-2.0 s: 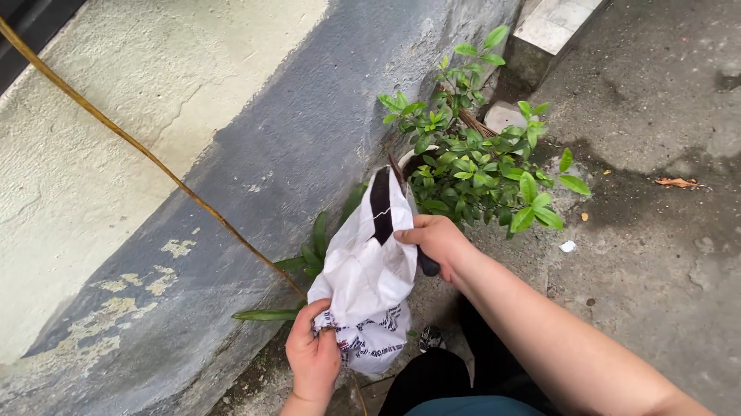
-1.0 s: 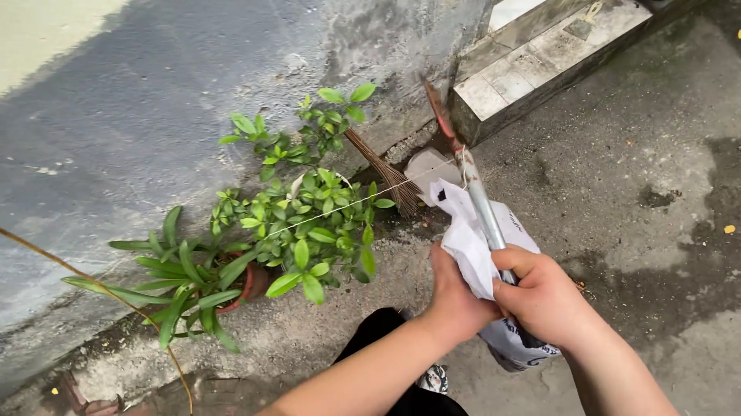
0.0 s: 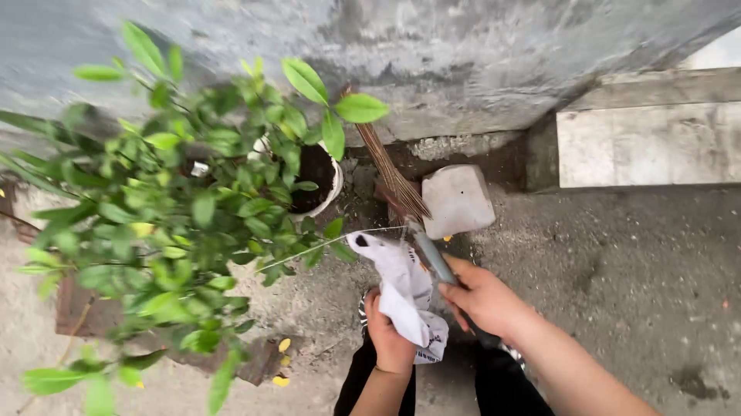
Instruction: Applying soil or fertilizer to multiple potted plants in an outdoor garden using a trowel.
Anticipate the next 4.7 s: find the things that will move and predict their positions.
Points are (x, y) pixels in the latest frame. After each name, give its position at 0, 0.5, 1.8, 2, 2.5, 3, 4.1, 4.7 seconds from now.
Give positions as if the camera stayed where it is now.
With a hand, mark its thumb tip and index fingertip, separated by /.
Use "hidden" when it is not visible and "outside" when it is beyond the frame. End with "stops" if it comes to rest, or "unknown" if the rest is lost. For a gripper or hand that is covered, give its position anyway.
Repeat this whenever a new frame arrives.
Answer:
white printed fertilizer bag: (405, 298) (394, 281) (394, 273) (396, 272) (399, 275) (396, 242) (396, 283) (382, 280)
red-bladed garden trowel: (426, 248) (366, 212) (349, 198) (337, 182) (347, 203) (358, 225) (336, 203) (335, 198)
left hand: (414, 308)/(397, 288) (391, 286)/(378, 276) (387, 277)/(382, 268) (391, 277)/(381, 268) (377, 274)/(379, 265) (379, 271)/(377, 262) (372, 270)/(376, 259) (363, 274)/(377, 258)
right hand: (440, 293)/(429, 265) (381, 240)/(373, 219) (359, 214)/(353, 197) (348, 202)/(341, 194) (355, 218)/(350, 199) (354, 230)/(353, 218) (353, 226)/(348, 211) (332, 215)/(332, 208)

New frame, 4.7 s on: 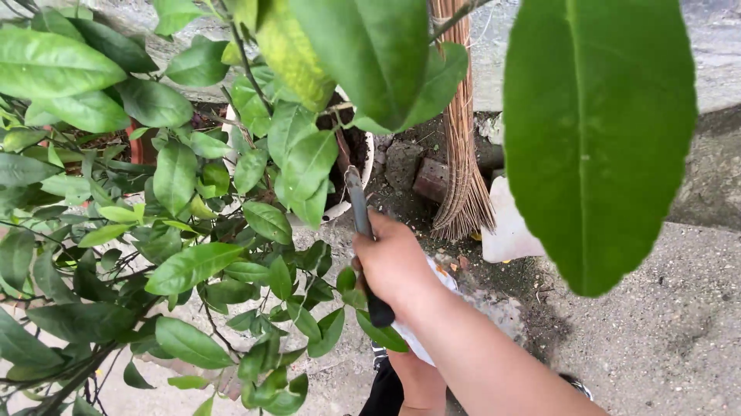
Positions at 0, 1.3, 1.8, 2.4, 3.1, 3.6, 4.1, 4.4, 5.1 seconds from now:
white printed fertilizer bag: (419, 337) (445, 299) (401, 327) (418, 319) (433, 311) (420, 310) (405, 308) (402, 334) (422, 281)
red-bladed garden trowel: (358, 202) (364, 214) (340, 175) (361, 179) (342, 231) (325, 232) (360, 171) (351, 190) (334, 201)
left hand: (388, 321)/(411, 295) (404, 395)/(400, 368) (384, 323)/(382, 298) (381, 318)/(378, 296) (353, 383)/(378, 350) (358, 365)/(373, 336) (370, 316)/(371, 296) (379, 316)/(386, 294) (379, 402)/(396, 373)
right hand: (351, 236)/(350, 218) (351, 257)/(358, 221) (335, 200)/(331, 197) (361, 218)/(364, 180) (327, 279)/(337, 227) (296, 256)/(298, 238) (352, 183)/(356, 194) (336, 218)/(337, 221) (324, 240)/(339, 195)

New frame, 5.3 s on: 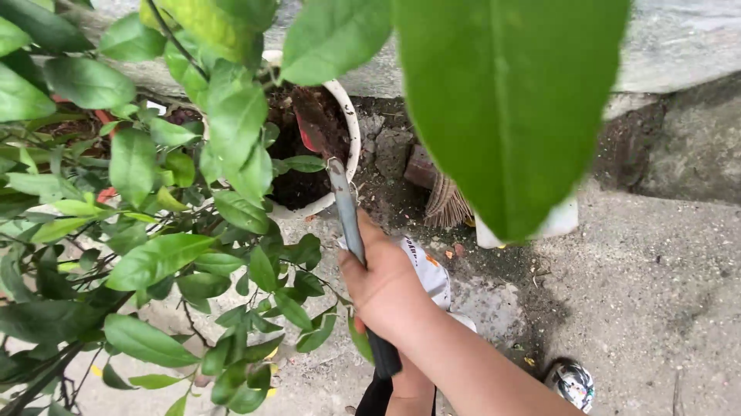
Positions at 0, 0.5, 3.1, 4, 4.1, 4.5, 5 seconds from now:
white printed fertilizer bag: (431, 283) (410, 322) hidden (442, 302) (438, 303) (442, 297) hidden
red-bladed garden trowel: (345, 206) (361, 191) (449, 296) (348, 154) (442, 244) (344, 159) hidden
left hand: (384, 370)/(404, 341) (406, 309)/(395, 284) unknown
right hand: (341, 256)/(347, 204) (365, 216)/(360, 201) (402, 196)/(381, 195) (364, 186)/(358, 189) (370, 189)/(361, 197) (362, 188)/(356, 191) (362, 206)/(355, 203)

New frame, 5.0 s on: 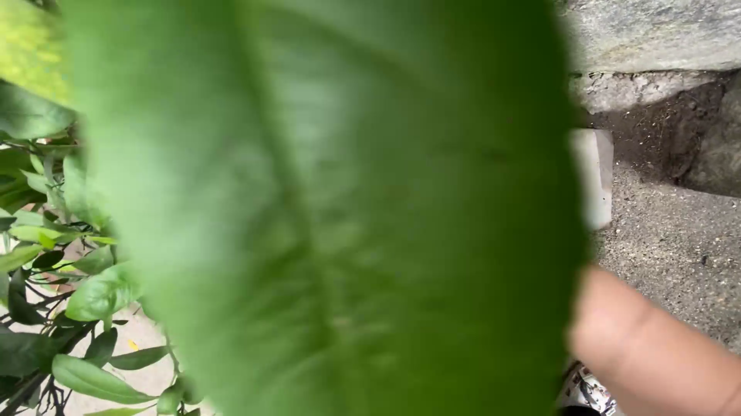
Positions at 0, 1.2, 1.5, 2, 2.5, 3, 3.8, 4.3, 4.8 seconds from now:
white printed fertilizer bag: hidden (444, 306) (445, 304) (445, 297) (445, 295) (468, 296) hidden hidden hidden
red-bladed garden trowel: hidden (385, 202) (381, 202) (380, 191) (352, 148) (569, 304) hidden hidden hidden
left hand: (438, 303)/(420, 279) (446, 301)/(428, 274) (448, 306)/(435, 279) (445, 307)/(421, 279) (445, 297)/(426, 274) (477, 320)/(455, 295) unknown
right hand: (347, 204)/(343, 200) (413, 233)/(415, 218) (408, 239)/(404, 229) (394, 225)/(395, 218) (368, 182)/(374, 190) (585, 391)/(567, 356) unknown

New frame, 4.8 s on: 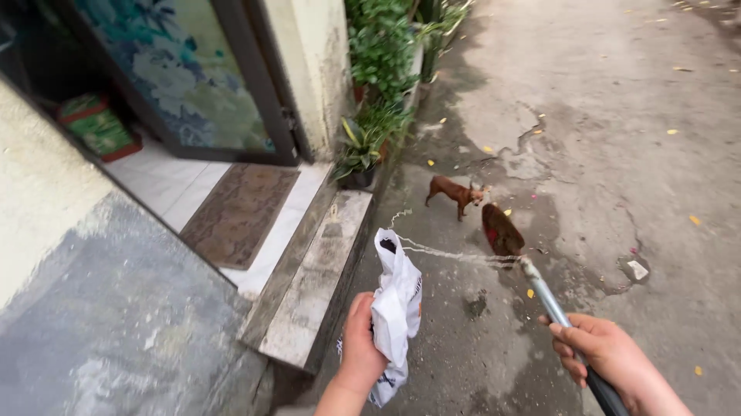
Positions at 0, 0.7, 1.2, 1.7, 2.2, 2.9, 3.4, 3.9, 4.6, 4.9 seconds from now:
white printed fertilizer bag: (391, 314) (649, 350) outside outside outside outside hidden hidden hidden hidden
red-bladed garden trowel: (544, 295) outside outside outside outside outside hidden hidden hidden hidden
left hand: (395, 322)/(388, 305) (677, 358)/(676, 320) outside outside outside outside unknown
right hand: (556, 328)/(545, 327) outside outside outside outside outside unknown

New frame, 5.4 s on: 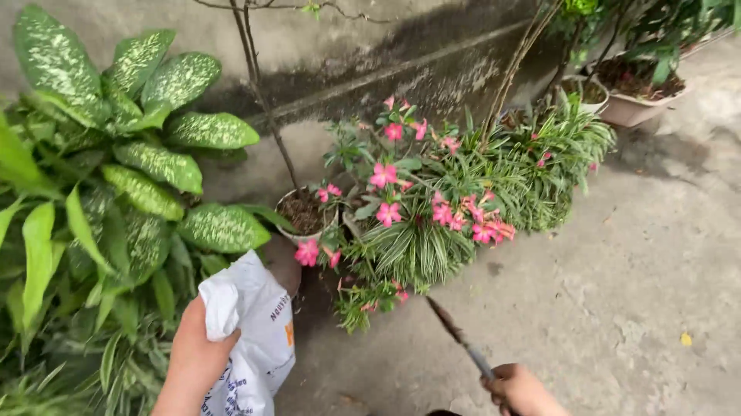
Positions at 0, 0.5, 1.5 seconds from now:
white printed fertilizer bag: (249, 335) (270, 236) (336, 115)
red-bladed garden trowel: (475, 356) (392, 287) (486, 269)
left hand: (238, 331)/(209, 287) (261, 224)/(255, 210) (323, 107)/(323, 81)
right hand: (483, 381)/(490, 393) (407, 314)/(406, 316) (500, 296)/(487, 283)

